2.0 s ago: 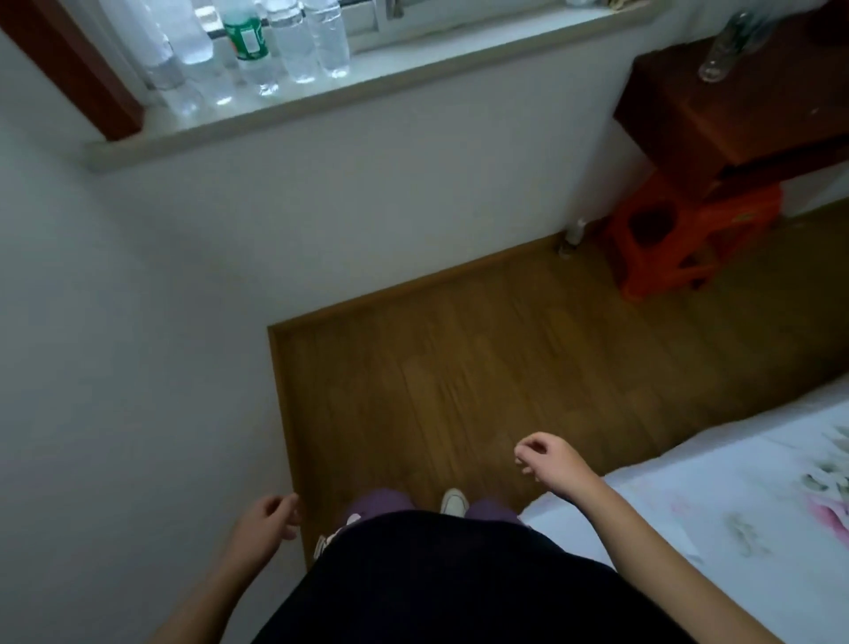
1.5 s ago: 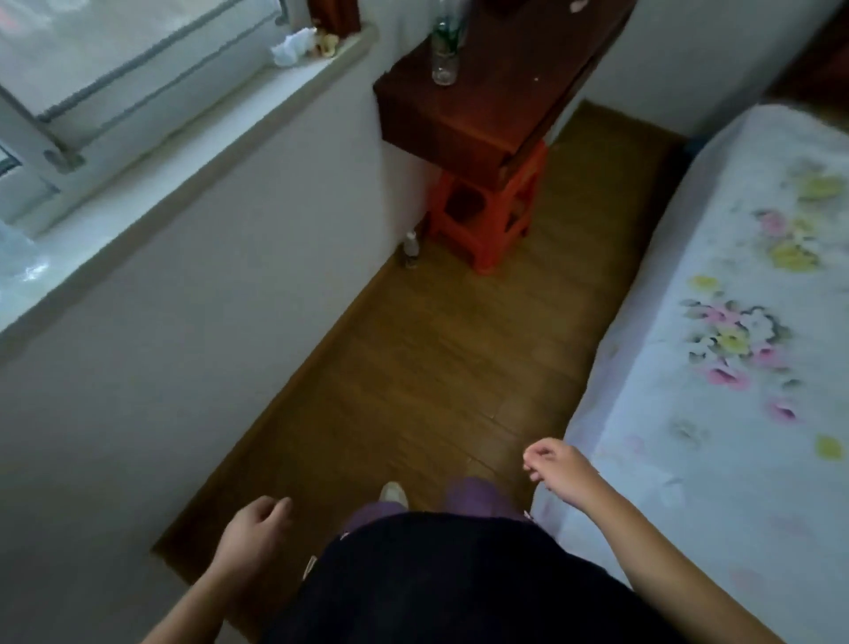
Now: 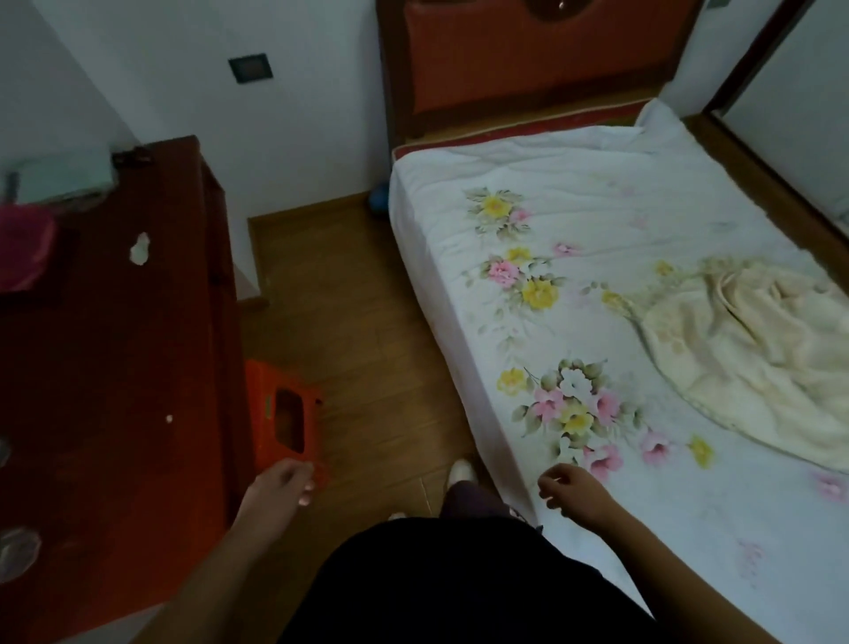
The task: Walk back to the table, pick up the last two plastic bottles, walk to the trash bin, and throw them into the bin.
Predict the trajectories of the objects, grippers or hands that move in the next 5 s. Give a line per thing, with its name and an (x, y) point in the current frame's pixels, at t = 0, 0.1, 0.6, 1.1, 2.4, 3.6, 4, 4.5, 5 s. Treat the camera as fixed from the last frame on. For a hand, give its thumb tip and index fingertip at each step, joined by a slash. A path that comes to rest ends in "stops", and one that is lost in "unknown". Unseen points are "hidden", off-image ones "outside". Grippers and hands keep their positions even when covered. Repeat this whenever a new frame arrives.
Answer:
green-label plastic bottle: (15, 554) (15, 554) (15, 554) (15, 554) outside (484, 481) (570, 454) (626, 599) outside
clear plastic bottle with white cap: (4, 451) (4, 451) (4, 451) (4, 451) outside (264, 527) (355, 522) (338, 600) outside
left hand: (309, 465)/(317, 479) (317, 419)/(324, 432) (279, 373)/(290, 379) (172, 383)/(188, 382) outside (442, 446)/(477, 472) (555, 439)/(584, 451) (620, 611)/(661, 626) outside
right hand: (540, 485)/(541, 491) (544, 463)/(546, 470) (445, 302)/(448, 306) (285, 248)/(285, 252) outside (272, 480)/(239, 529) (388, 492)/(361, 540) (371, 604)/(343, 641) outside

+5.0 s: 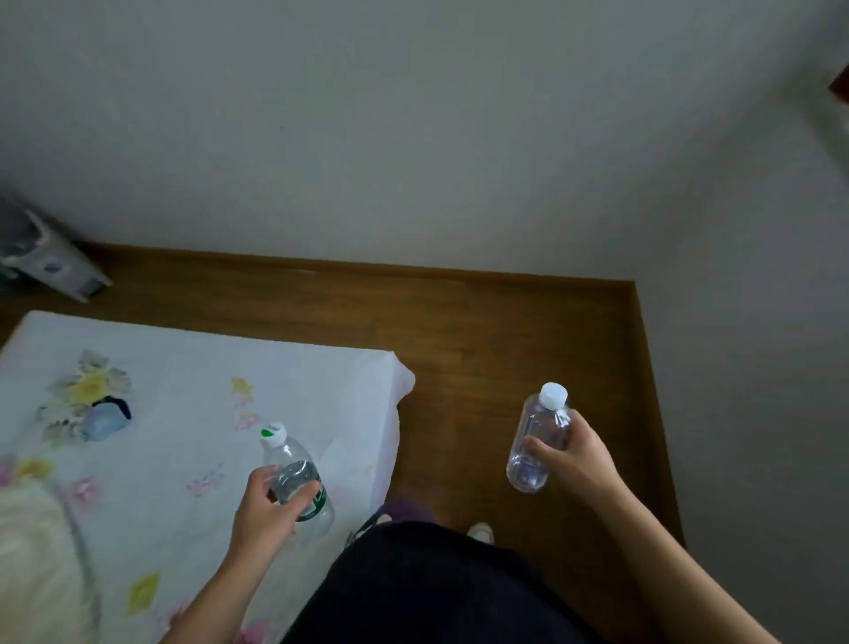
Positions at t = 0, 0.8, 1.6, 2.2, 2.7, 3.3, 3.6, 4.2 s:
green-label plastic bottle: (295, 481) (343, 196) (246, 240) (99, 181) (9, 208) outside outside outside
clear plastic bottle with white cap: (537, 440) (519, 228) (317, 133) (227, 126) (86, 120) outside outside outside
left hand: (318, 484)/(289, 471) (358, 202)/(342, 204) (260, 232)/(245, 255) (104, 162)/(99, 201) (26, 198)/(15, 221) outside outside outside
right hand: (522, 444)/(541, 415) (506, 234)/(525, 226) (311, 136)/(310, 134) (226, 131)/(226, 126) (73, 121)/(81, 123) outside outside outside

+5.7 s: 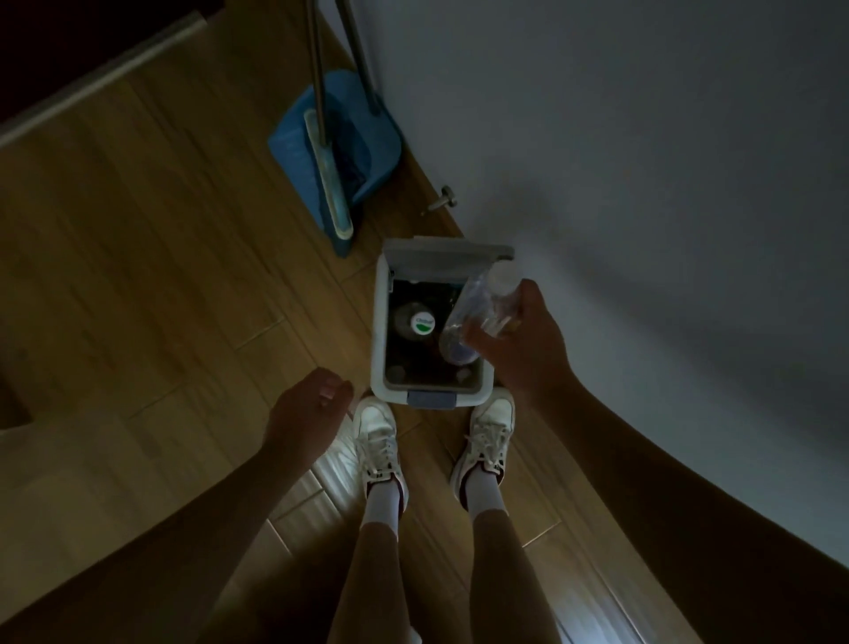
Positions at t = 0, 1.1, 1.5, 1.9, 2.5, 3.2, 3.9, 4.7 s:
green-label plastic bottle: (414, 321) (414, 321) (402, 339) (400, 332) (386, 350) stops
clear plastic bottle with white cap: (478, 315) (436, 301) (428, 298) (428, 298) (429, 307) (419, 300) (409, 315) hidden
left hand: (350, 385)/(346, 390) (328, 376)/(326, 380) (319, 393)/(318, 397) (331, 381)/(328, 385) (325, 385)/(322, 391) (324, 397)/(323, 401) (325, 390)/(324, 394) (330, 400)/(328, 404)
right hand: (464, 330)/(496, 303) (417, 325)/(426, 301) (406, 343)/(423, 333) (402, 333)/(417, 335) (438, 323)/(436, 292) (399, 284)/(422, 293) (389, 334)/(392, 305) (397, 381)/(419, 372)

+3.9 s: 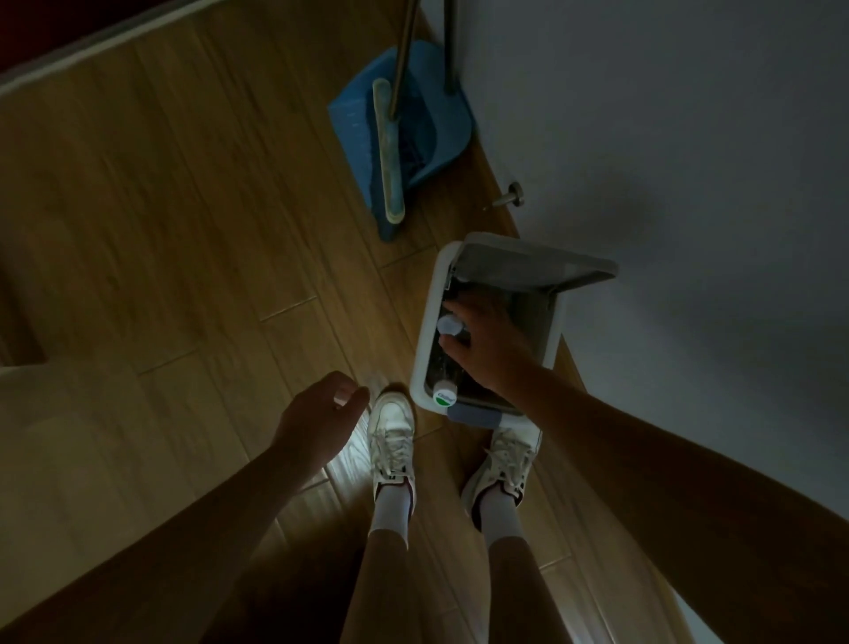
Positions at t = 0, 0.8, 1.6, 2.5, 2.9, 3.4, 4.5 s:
green-label plastic bottle: (446, 373) (458, 366) (485, 365) (493, 357) (480, 350) (470, 353) hidden
gray trash bin lid: (533, 264) (533, 264) (533, 264) (533, 264) (533, 264) (533, 264) (492, 330)
left hand: (363, 387)/(360, 391) (366, 399)/(362, 403) (376, 402)/(369, 405) (378, 404)/(371, 407) (370, 411)/(365, 414) (347, 414)/(341, 418) (333, 461)/(330, 473)
right hand: (441, 337)/(447, 306) (442, 390)/(464, 383) (480, 396)/(499, 375) (495, 368)/(506, 356) (478, 353)/(485, 354) (473, 366)/(483, 343) (473, 439)/(479, 382)

